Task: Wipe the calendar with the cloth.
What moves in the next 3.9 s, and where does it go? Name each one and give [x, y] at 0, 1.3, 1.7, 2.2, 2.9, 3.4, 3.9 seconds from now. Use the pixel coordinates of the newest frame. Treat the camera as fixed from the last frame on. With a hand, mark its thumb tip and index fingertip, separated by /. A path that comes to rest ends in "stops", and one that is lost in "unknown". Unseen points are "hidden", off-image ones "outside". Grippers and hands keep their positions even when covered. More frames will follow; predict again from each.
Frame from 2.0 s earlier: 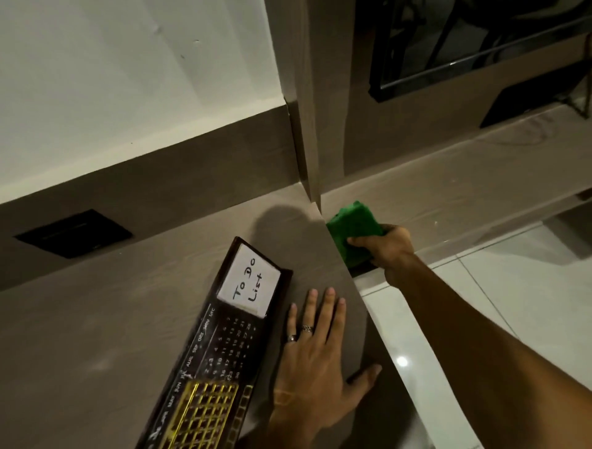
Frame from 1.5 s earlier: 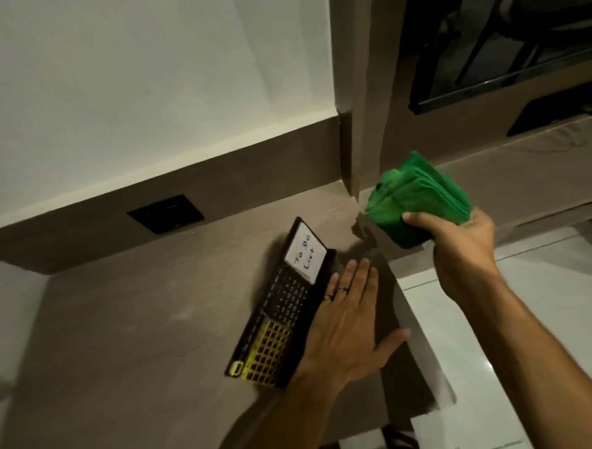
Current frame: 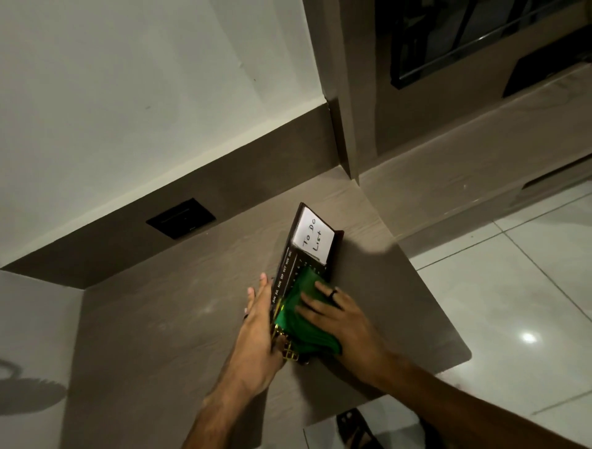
green cloth: [305, 313] [297, 303] [300, 285] [288, 310] [326, 289] [337, 256] [329, 273]
left hand: [287, 342]/[265, 271] [288, 331]/[276, 277] [288, 337]/[280, 276] [291, 337]/[276, 278] [289, 337]/[272, 272] stops
right hand: [312, 346]/[294, 305] [306, 330]/[288, 298] [306, 318]/[286, 291] [302, 347]/[275, 324] [331, 325]/[315, 287] [340, 284]/[330, 256] [324, 313]/[320, 271]

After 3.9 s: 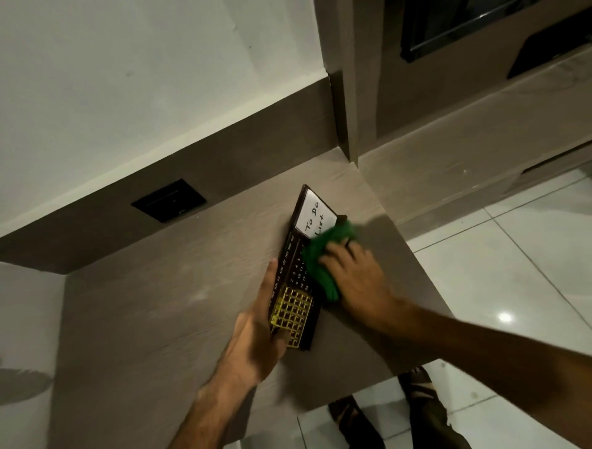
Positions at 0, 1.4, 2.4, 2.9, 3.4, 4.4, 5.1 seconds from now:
green cloth: [327, 259] [319, 309] [337, 207] [340, 241] [339, 254] [300, 279] [312, 183]
left hand: [290, 331]/[269, 259] [292, 329]/[272, 256] [292, 332]/[272, 256] [292, 326]/[273, 254] [289, 324]/[272, 252] [283, 293]/[277, 251] [286, 320]/[277, 255]
right hand: [322, 300]/[319, 258] [337, 347]/[308, 314] [357, 223]/[336, 189] [336, 279]/[332, 228] [335, 302]/[332, 246] [329, 311]/[290, 287] [323, 206]/[296, 174]

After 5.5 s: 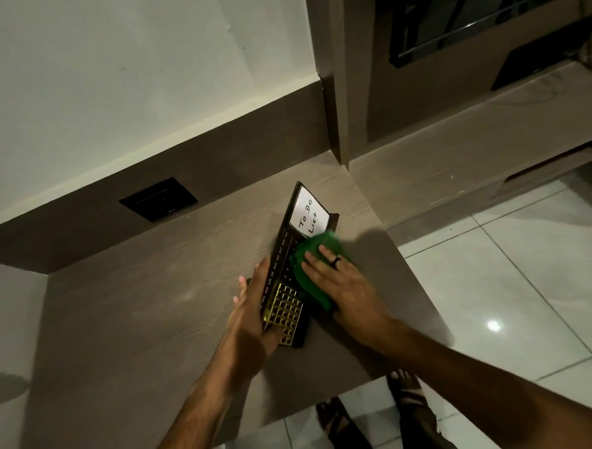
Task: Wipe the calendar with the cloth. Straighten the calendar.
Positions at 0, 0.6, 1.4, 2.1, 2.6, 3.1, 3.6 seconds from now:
green cloth: [317, 267] [304, 356] [385, 190] stops
dark desk calendar with To Do List note: [294, 266] [295, 266] [290, 273] [291, 270] [264, 280] [228, 250] [221, 248]
left hand: [276, 322]/[264, 253] [277, 320]/[269, 250] [409, 290]/[380, 246] [386, 280]/[359, 236] [261, 338]/[231, 269] [205, 297]/[161, 242] [216, 291]/[154, 236]
right hand: [326, 303]/[304, 260] [325, 381]/[289, 364] [395, 209]/[392, 173] [340, 224]/[321, 179] [315, 267]/[312, 230] [283, 257]/[290, 233] [277, 253]/[294, 217]

